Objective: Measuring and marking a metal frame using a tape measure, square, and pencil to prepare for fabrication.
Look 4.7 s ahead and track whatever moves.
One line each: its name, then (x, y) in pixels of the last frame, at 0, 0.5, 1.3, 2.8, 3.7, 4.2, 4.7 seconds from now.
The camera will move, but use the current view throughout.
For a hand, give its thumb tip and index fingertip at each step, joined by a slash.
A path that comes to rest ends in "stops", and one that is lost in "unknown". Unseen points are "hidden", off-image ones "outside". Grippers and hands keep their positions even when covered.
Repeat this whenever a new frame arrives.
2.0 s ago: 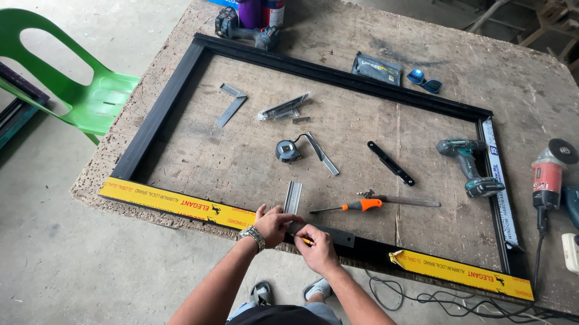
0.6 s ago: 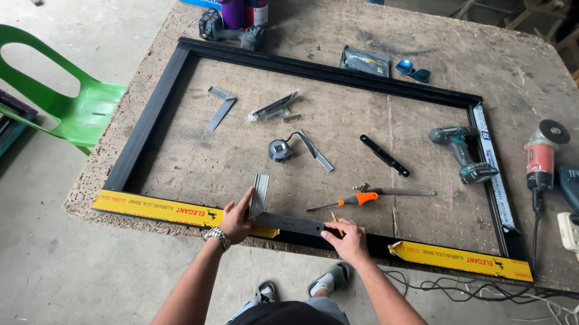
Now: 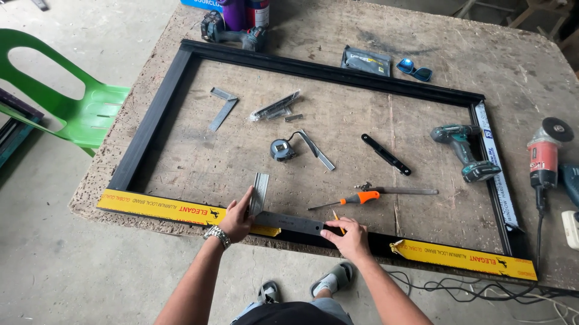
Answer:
yellow pencil: (339, 222) (338, 221) (338, 221) (316, 251) (295, 248) (294, 247) (290, 243)
left hand: (253, 219)/(252, 186) (252, 219)/(251, 187) (251, 220)/(250, 184) (267, 259)/(287, 230) stops
right hand: (323, 232)/(329, 223) (324, 232)/(329, 223) (323, 232)/(328, 224) (309, 243)/(308, 241) (290, 244)/(293, 245) (290, 244)/(293, 245) (287, 237)/(290, 242)

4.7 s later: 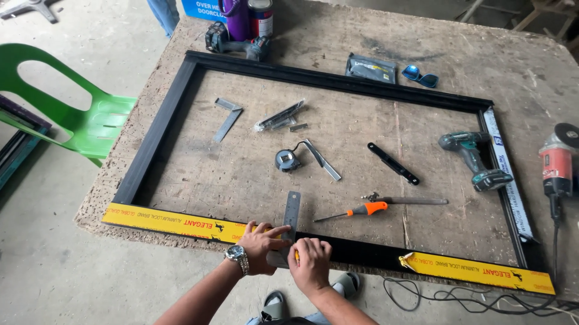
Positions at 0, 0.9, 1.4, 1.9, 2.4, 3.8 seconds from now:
large steel try square: (289, 233) (298, 235) (346, 244) (358, 245) stops
yellow pencil: (297, 255) (359, 292) (380, 275) (377, 270) (375, 275) (370, 277)
left hand: (273, 271)/(292, 244) (288, 273)/(304, 243) (333, 281)/(347, 250) (346, 284)/(357, 251) stops
right hand: (294, 249)/(297, 254) (346, 284)/(346, 287) (376, 273)/(377, 268) (372, 268)/(374, 262) (370, 271)/(371, 265) (366, 270)/(366, 266)

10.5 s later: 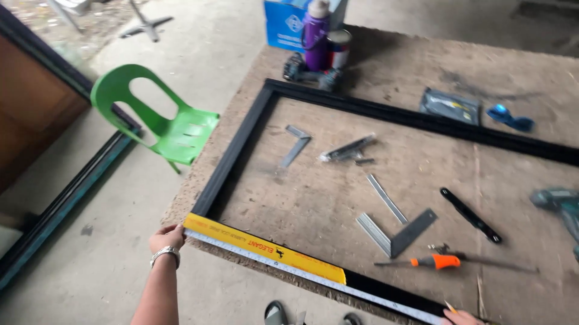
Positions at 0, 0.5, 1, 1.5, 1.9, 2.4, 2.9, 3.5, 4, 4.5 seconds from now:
yellow pencil: (451, 308) (455, 324) stops
tape measure: (449, 321) outside stops
left hand: (182, 225)/(181, 227) (189, 226)/(184, 227) (192, 228)/(182, 226) (192, 228)/(185, 227) (192, 228)/(184, 226) (192, 228)/(185, 226) (191, 227)/(184, 226) (191, 228)/(185, 226) (191, 229)/(182, 227) (248, 263)/(248, 251)
right hand: (440, 323)/(441, 311) outside stops

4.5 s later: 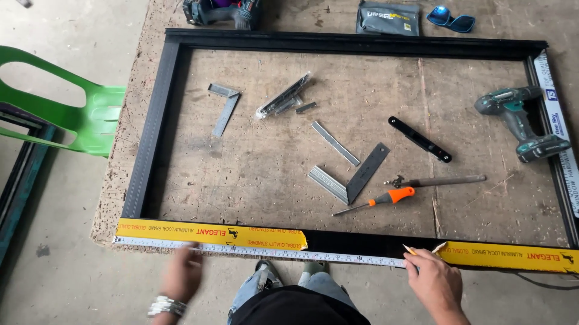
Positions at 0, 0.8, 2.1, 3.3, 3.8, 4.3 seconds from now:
yellow pencil: (411, 251) (410, 252) (411, 253) (400, 270) hidden hidden
tape measure: (415, 267) (416, 268) (418, 270) (405, 292) outside outside
left hand: (197, 257)/(194, 244) (299, 280)/(310, 254) (293, 278)/(311, 258) (244, 241)/(243, 251) unknown
right hand: (408, 265)/(406, 258) (408, 265)/(405, 257) (408, 266)/(405, 258) (393, 286)/(393, 275) unknown

